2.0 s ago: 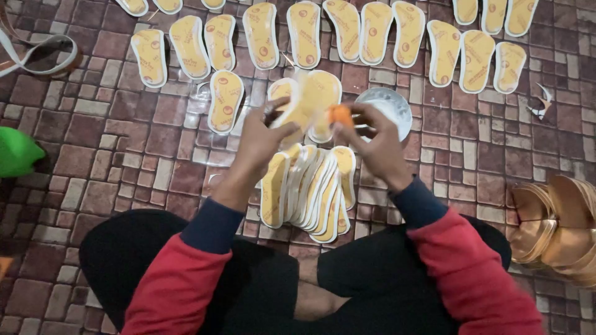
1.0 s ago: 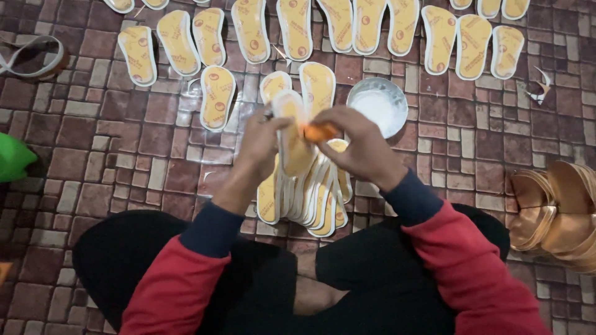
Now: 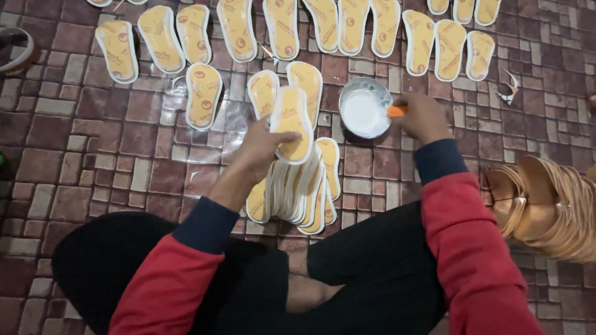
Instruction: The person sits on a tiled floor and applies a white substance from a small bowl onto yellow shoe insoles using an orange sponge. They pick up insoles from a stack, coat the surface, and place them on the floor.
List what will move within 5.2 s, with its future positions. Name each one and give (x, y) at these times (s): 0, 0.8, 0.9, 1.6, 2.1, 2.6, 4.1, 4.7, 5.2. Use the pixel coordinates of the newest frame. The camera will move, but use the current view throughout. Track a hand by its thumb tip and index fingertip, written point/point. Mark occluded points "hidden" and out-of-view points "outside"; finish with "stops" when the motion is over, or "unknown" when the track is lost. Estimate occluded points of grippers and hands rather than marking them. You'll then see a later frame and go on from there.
orange sponge applicator: (396, 112) (332, 123) (325, 134) (309, 150) (335, 109) (327, 107) (315, 123) (349, 105) (363, 116)
yellow insole with white rim: (292, 125) (301, 116) (290, 109) (283, 110) (290, 143) (309, 143) (237, 104) (237, 109) (237, 109)
yellow insole with white rim: (257, 197) (257, 197) (257, 197) (257, 197) (257, 197) (257, 197) (257, 197) (260, 185) (273, 157)
left hand: (299, 137)/(290, 117) (304, 131)/(299, 112) (295, 122)/(290, 106) (287, 125)/(280, 105) (297, 123)/(284, 109) (309, 132)/(302, 107) (237, 106)/(221, 89) (273, 165)/(250, 155) (306, 140)/(270, 117)
right hand: (393, 119)/(395, 105) (330, 133)/(325, 111) (320, 145)/(316, 123) (304, 160)/(300, 139) (325, 120)/(333, 95) (327, 119)/(322, 94) (308, 128)/(310, 110) (342, 112)/(348, 89) (360, 124)/(361, 110)

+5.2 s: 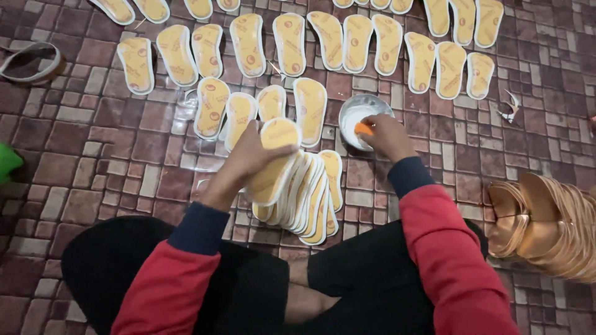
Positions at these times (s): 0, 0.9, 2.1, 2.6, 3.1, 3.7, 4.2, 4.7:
orange sponge applicator: (364, 129) (337, 120) (316, 120) (317, 145) (316, 129) (325, 145) (333, 113) (332, 109)
yellow insole with white rim: (273, 162) (301, 123) (304, 158) (280, 134) (277, 103) (295, 102) (284, 137) (303, 149)
left hand: (306, 149)/(274, 127) (301, 137)/(289, 116) (305, 147)/(298, 117) (274, 117)/(264, 98) (287, 128)/(275, 113) (300, 125)/(294, 113) (294, 118)/(283, 107) (311, 138)/(307, 119)
right hand: (361, 137)/(363, 123) (328, 131)/(337, 107) (314, 131)/(312, 107) (313, 155)/(309, 137) (314, 139)/(319, 120) (316, 156)/(317, 133) (329, 123)/(336, 102) (330, 121)/(329, 96)

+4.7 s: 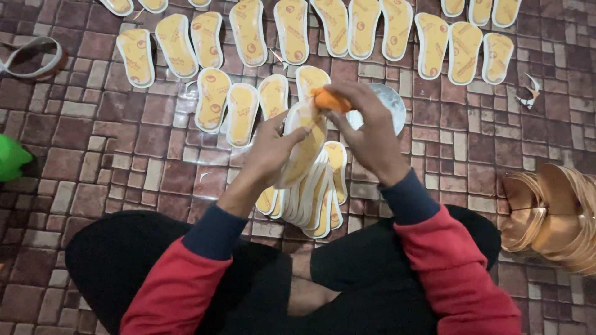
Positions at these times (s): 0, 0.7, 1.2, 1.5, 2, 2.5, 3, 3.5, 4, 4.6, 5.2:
orange sponge applicator: (331, 100) (300, 119) (184, 83) (177, 86) (250, 80) (358, 125) (341, 122) (375, 112) (409, 119) (333, 103) (318, 117)
yellow insole with white rim: (301, 144) (275, 146) (172, 102) (178, 109) (162, 110) stops
yellow insole with white rim: (267, 198) (267, 198) (267, 198) (267, 198) (267, 198) (267, 198) (281, 170) (285, 148) (288, 121) (294, 118) (278, 107)
left hand: (309, 132)/(306, 112) (279, 126)/(260, 114) (173, 94)/(164, 83) (168, 95)/(165, 91) (160, 79)/(167, 84) (281, 176)/(259, 150) (286, 180)/(271, 168) (283, 141)/(278, 126) (283, 132)/(277, 105) (282, 127)/(279, 105) (278, 130)/(267, 91)
right hand: (329, 114)/(327, 87) (304, 128)/(302, 115) (177, 86)/(191, 79) (173, 89)/(183, 81) (247, 82)/(253, 75) (347, 131)/(356, 112) (331, 130)/(336, 111) (371, 119)/(376, 105) (408, 127)/(408, 116) (323, 114)/(333, 88) (312, 128)/(323, 103)

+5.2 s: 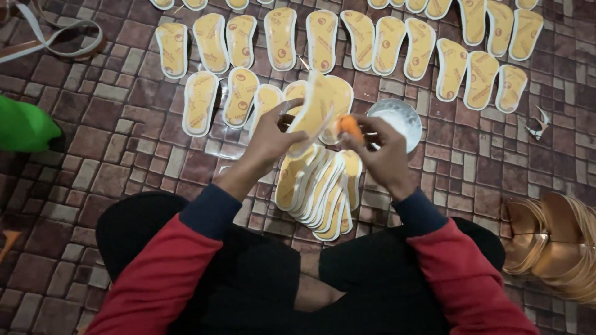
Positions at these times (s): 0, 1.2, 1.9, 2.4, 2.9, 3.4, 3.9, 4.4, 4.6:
orange sponge applicator: (348, 127) (334, 148) (346, 122) (339, 131) (349, 121) (341, 115) (338, 124) (333, 135) (328, 128)
yellow insole with white rim: (312, 114) (297, 129) (306, 113) (299, 109) (301, 104) (313, 152) (309, 148) (299, 137) (305, 132)
left hand: (309, 134)/(303, 97) (291, 110)/(281, 94) (314, 127)/(308, 117) (306, 120)/(304, 111) (310, 132)/(294, 102) (324, 142)/(321, 121) (312, 130)/(307, 115) (295, 112)/(288, 102) (305, 118)/(295, 114)
right hand: (343, 137)/(354, 114) (334, 157)/(327, 142) (339, 133)/(346, 107) (335, 143)/(335, 124) (341, 132)/(349, 110) (339, 129)/(343, 102) (338, 135)/(335, 114) (336, 144)/(330, 123) (327, 135)/(327, 119)

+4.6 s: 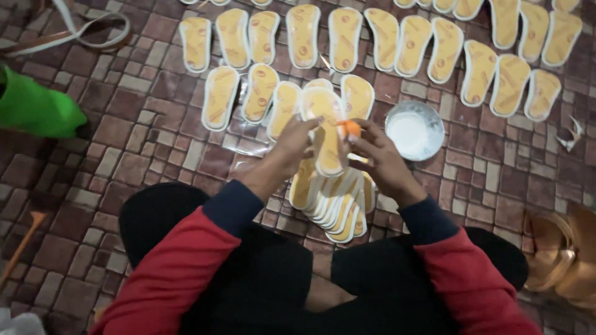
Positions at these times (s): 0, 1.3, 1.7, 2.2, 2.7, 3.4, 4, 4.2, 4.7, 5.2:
orange sponge applicator: (349, 129) (191, 83) (306, 93) (367, 132) (425, 114) (447, 137) (382, 132) (391, 120) (393, 116) (386, 125)
yellow insole with white rim: (324, 132) (188, 100) stops
yellow insole with white rim: (301, 185) (301, 185) (301, 185) (301, 185) (338, 154) (343, 138) (347, 128) (349, 130) (349, 128) (344, 118)
left hand: (326, 118)/(316, 114) (153, 40)/(161, 47) (274, 60)/(272, 59) (334, 171)/(310, 137) (361, 161)/(329, 132) (348, 142)/(337, 123) (343, 139)/(336, 113) (343, 140)/(338, 118) (340, 138)/(336, 115) (341, 132)/(331, 97)
right hand: (349, 137)/(348, 120) (190, 89)/(192, 80) (302, 96)/(307, 88) (368, 137)/(367, 125) (415, 121)/(425, 106) (444, 145)/(446, 133) (371, 144)/(381, 118) (380, 128)/(392, 107) (381, 126)/(392, 102) (377, 136)/(388, 114)

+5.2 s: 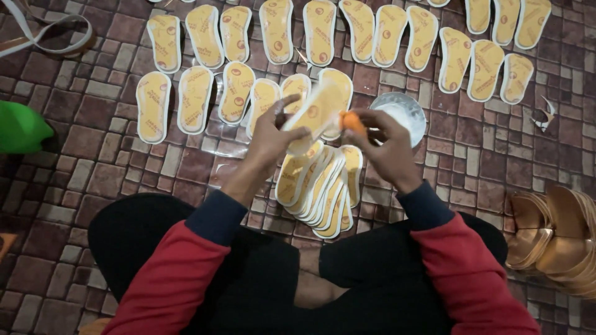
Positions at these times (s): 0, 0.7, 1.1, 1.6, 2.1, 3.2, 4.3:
orange sponge applicator: (352, 122) (345, 114) (344, 111) (341, 109) (338, 123) (329, 138) (351, 115)
yellow insole with white rim: (313, 116) (309, 156) (307, 153) (310, 149) (294, 126) (287, 108) (304, 118)
left hand: (309, 131)/(297, 96) (323, 139)/(308, 115) (321, 139)/(317, 117) (319, 140)/(310, 111) (303, 125)/(292, 106) (292, 128)/(279, 106) (302, 116)/(280, 91)
right hand: (344, 134)/(353, 110) (339, 124)/(346, 95) (338, 122)/(343, 100) (336, 122)/(337, 100) (338, 132)/(342, 114) (324, 149)/(322, 126) (344, 123)/(356, 104)

